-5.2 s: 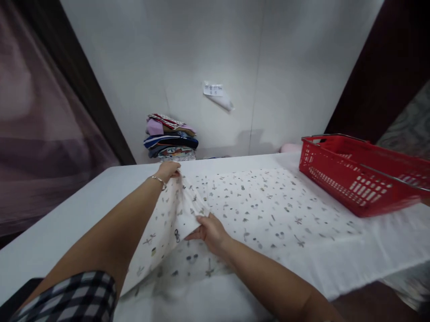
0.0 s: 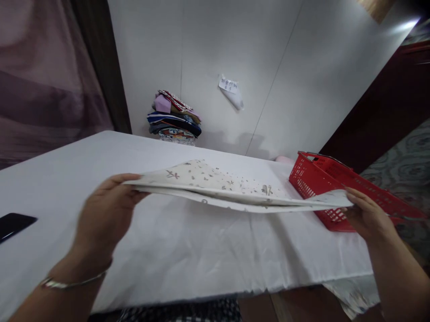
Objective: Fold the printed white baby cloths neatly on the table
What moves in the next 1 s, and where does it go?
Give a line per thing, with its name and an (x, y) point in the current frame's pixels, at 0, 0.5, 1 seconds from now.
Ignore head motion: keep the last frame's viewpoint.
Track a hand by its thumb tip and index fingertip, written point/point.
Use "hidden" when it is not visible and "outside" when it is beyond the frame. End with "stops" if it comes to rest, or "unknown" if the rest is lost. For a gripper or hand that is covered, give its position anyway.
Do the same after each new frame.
printed white baby cloth: (225, 186) (223, 162) (195, 115)
right hand: (345, 196)/(345, 190) (287, 128)/(289, 127) (271, 134)/(273, 131)

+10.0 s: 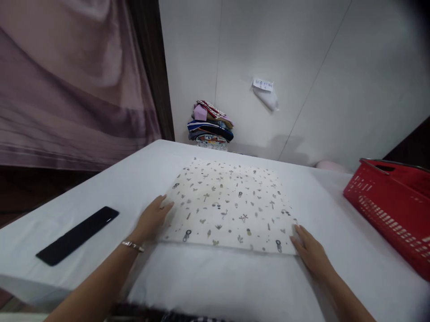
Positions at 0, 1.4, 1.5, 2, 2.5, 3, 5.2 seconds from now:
right hand: (294, 236)/(294, 226) (307, 239)/(306, 228) (309, 240)/(307, 228) (311, 241)/(307, 235) (313, 259)/(308, 257) (311, 254)/(304, 244) (319, 203)/(313, 196)

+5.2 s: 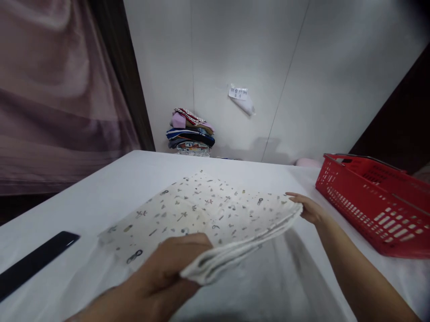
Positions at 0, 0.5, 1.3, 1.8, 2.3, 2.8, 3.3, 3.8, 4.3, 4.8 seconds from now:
printed white baby cloth: (208, 215) (194, 209) (221, 161) (212, 200) (211, 209) (212, 209) (208, 204) (212, 206) stops
right hand: (289, 199)/(285, 194) (284, 174)/(282, 170) (282, 166)/(283, 163) (271, 245)/(274, 242) (271, 271)/(269, 270) (281, 247)/(277, 252) (272, 221)/(268, 218) (269, 224)/(265, 225) (264, 230)/(258, 227) (265, 227)/(267, 230)

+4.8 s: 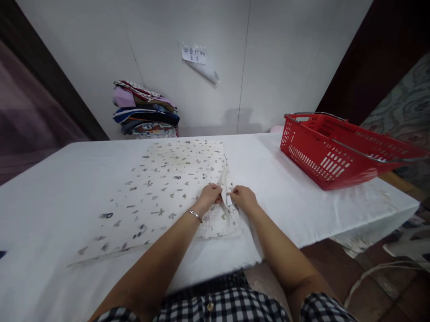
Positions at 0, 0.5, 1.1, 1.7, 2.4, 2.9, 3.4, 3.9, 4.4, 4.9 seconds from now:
left hand: (222, 190)/(221, 191) (223, 191)/(223, 187) (228, 184)/(226, 190) (226, 187)/(222, 192) (224, 188)/(221, 193) (227, 187)/(225, 192) (226, 186)/(227, 192) (223, 186)/(222, 193) (230, 190)/(228, 190) (228, 192)/(228, 188)
right hand: (230, 193)/(233, 196) (232, 190)/(233, 194) (228, 188)/(232, 192) (229, 191)/(226, 191) (231, 191)/(232, 193) (229, 190)/(231, 188) (228, 190)/(229, 183) stops

